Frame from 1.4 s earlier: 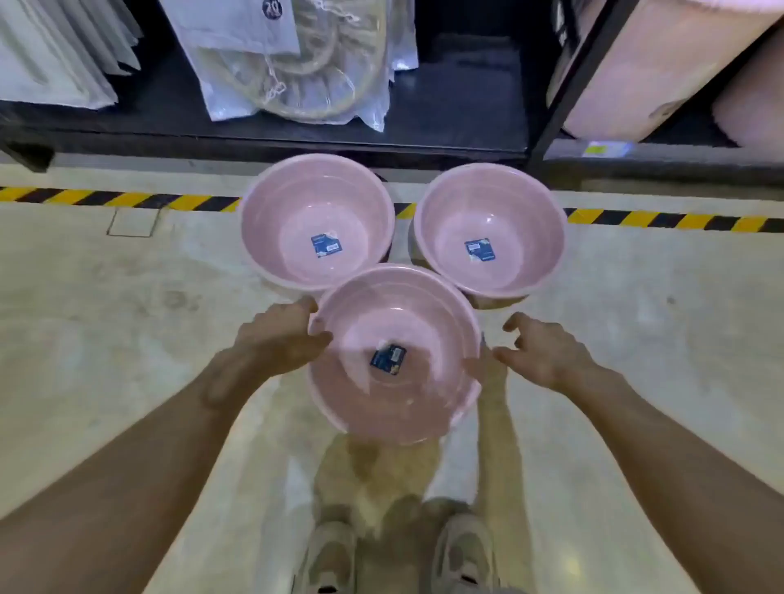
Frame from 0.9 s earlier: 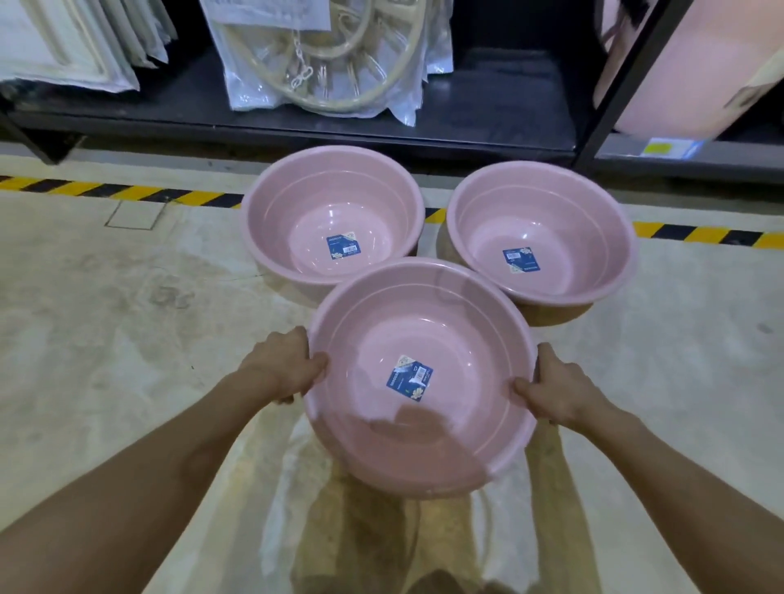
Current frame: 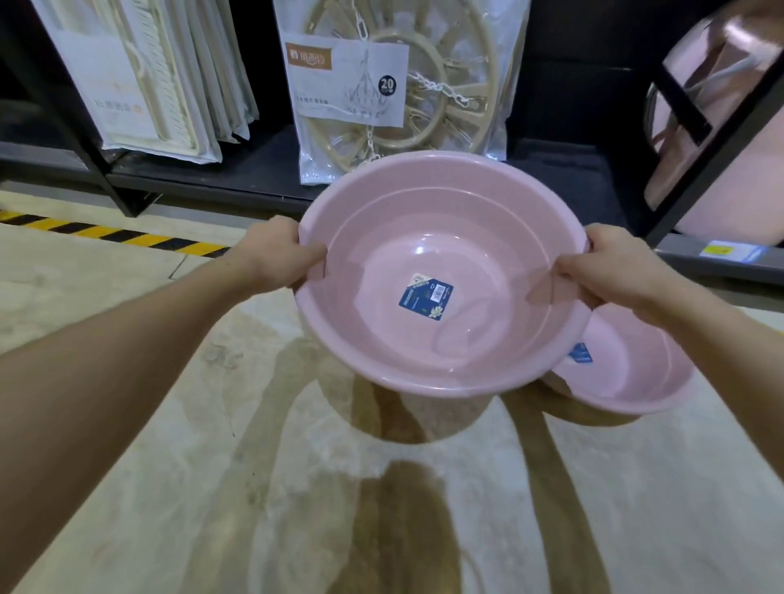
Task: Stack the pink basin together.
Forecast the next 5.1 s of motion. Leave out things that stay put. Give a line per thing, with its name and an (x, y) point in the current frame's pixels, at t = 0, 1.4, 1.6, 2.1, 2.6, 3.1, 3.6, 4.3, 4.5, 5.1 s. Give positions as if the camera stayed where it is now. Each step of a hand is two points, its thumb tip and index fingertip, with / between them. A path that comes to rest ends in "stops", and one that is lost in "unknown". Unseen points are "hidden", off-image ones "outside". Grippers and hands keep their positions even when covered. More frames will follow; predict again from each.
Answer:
pink plastic basin: (441, 273) (388, 298) (388, 297) (387, 293) (389, 261) (555, 193) (688, 277) (607, 322) (601, 329) (601, 331)
left hand: (320, 254)/(311, 268) (311, 287)/(294, 289) (316, 292)/(297, 300) (321, 316)/(314, 313) (312, 285)/(312, 284) (452, 203)/(447, 212) (581, 263)/(563, 271) (526, 311)/(511, 305) (522, 321)/(502, 314) (525, 320)/(499, 312)
right hand: (559, 264)/(562, 254) (460, 288)/(466, 279) (454, 297)/(467, 288) (452, 316)/(448, 309) (465, 286)/(468, 277) (645, 251)/(644, 255) outside (687, 380)/(683, 384) (674, 390)/(673, 399) (671, 380)/(689, 395)

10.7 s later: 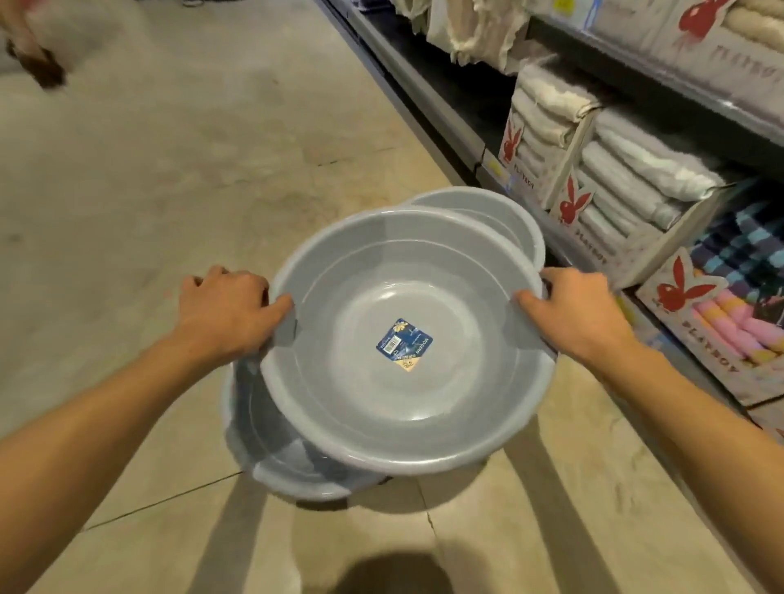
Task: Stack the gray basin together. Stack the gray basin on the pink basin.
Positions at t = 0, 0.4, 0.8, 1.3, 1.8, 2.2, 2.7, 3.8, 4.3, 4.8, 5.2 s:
gray plastic basin: (408, 339) (329, 389) (341, 402) (345, 403) (337, 406) (337, 406) (337, 406) (337, 406) hidden hidden hidden
gray plastic basin: (490, 220) (490, 220) (490, 220) (490, 220) (490, 220) (453, 246) (443, 227) (294, 325) (307, 387) (313, 388) (271, 313)
left hand: (285, 294)/(254, 320) (206, 368)/(181, 395) (231, 379)/(209, 403) (239, 380)/(220, 401) (345, 282)/(326, 270) (389, 256)/(365, 268) (375, 240)/(362, 246) (230, 365)/(203, 355) (245, 422)/(222, 412) (257, 434)/(258, 439) (210, 394)/(215, 386)
right hand: (519, 290)/(534, 308) (409, 322)/(428, 330) (412, 338)/(425, 334) (410, 329)/(430, 339) (514, 293)/(523, 323) (529, 275)/(539, 306) (511, 257)/(522, 273) (417, 313)/(440, 328) (420, 375)/(447, 380) (418, 388)/(432, 397) (413, 333)/(410, 337)

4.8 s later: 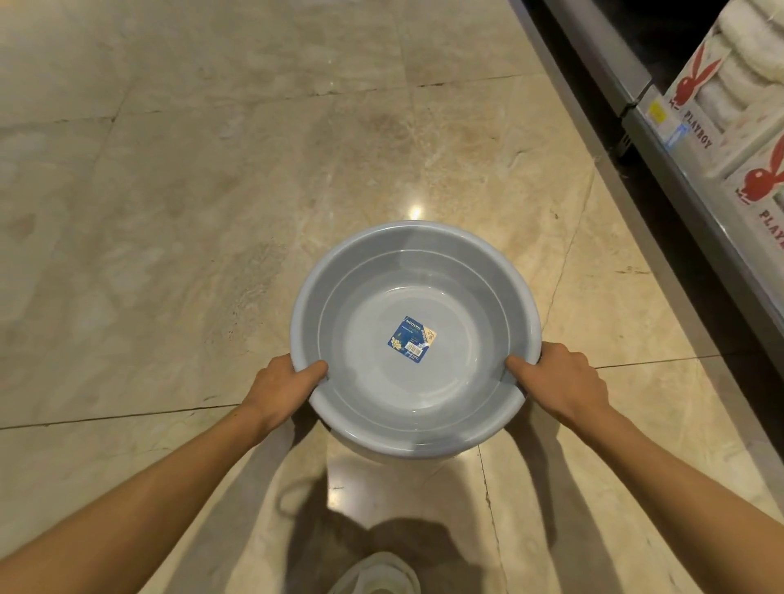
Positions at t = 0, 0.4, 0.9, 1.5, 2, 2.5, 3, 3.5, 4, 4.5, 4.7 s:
gray plastic basin: (415, 337) (412, 271) hidden hidden hidden hidden outside outside outside outside outside
left hand: (328, 367)/(327, 372) (295, 316)/(300, 309) unknown
right hand: (511, 361)/(522, 374) (533, 298)/(528, 303) unknown

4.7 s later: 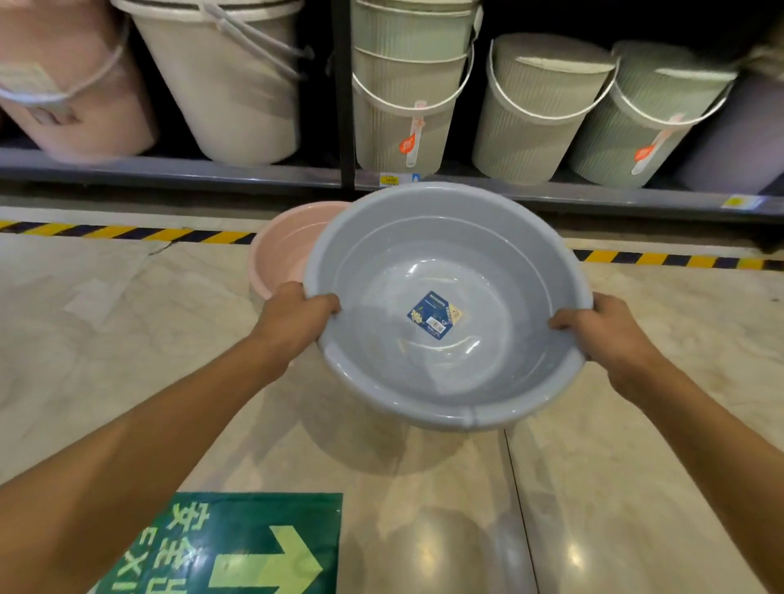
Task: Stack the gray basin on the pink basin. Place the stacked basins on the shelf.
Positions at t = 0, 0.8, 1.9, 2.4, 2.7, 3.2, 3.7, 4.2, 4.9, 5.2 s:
gray plastic basin: (447, 305) (523, 239) (509, 265) (409, 182) (343, 191) (319, 255) (321, 259) (311, 240) hidden hidden
left hand: (336, 304)/(333, 295) (441, 223)/(435, 225) (434, 251)/(423, 253) (324, 176)/(316, 186) (255, 172)/(255, 191) (241, 253)/(225, 254) (250, 254)/(247, 268) (229, 236)/(223, 253) unknown
right hand: (549, 320)/(551, 300) (600, 256)/(610, 248) (580, 285)/(580, 279) (493, 181)/(499, 179) (429, 191)/(436, 189) (388, 251)/(394, 246) (385, 256)/(391, 250) (380, 238)/(382, 235) unknown

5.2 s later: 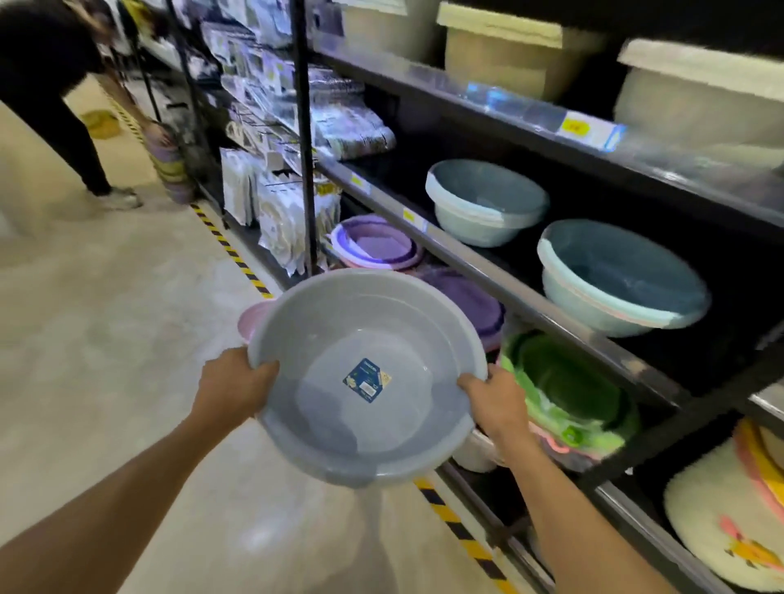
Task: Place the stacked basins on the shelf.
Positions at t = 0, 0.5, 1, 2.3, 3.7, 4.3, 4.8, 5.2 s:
gray plastic basin: (368, 376) (246, 273) (233, 223) (264, 308) (268, 323) (261, 311) (232, 234) (207, 125)
left hand: (271, 365)/(265, 381) (151, 266)/(154, 284) (170, 215)/(167, 227) (232, 303)/(229, 308) (241, 320)/(239, 318) (231, 307)/(232, 309) (192, 227)/(193, 228) (162, 114)/(162, 118)
right hand: (461, 381)/(462, 378) (324, 269)/(330, 273) (291, 221)/(297, 227) (291, 314)/(293, 315) (293, 327)/(298, 325) (288, 315)/(292, 313) (270, 237)/(272, 238) (251, 128)/(257, 134)

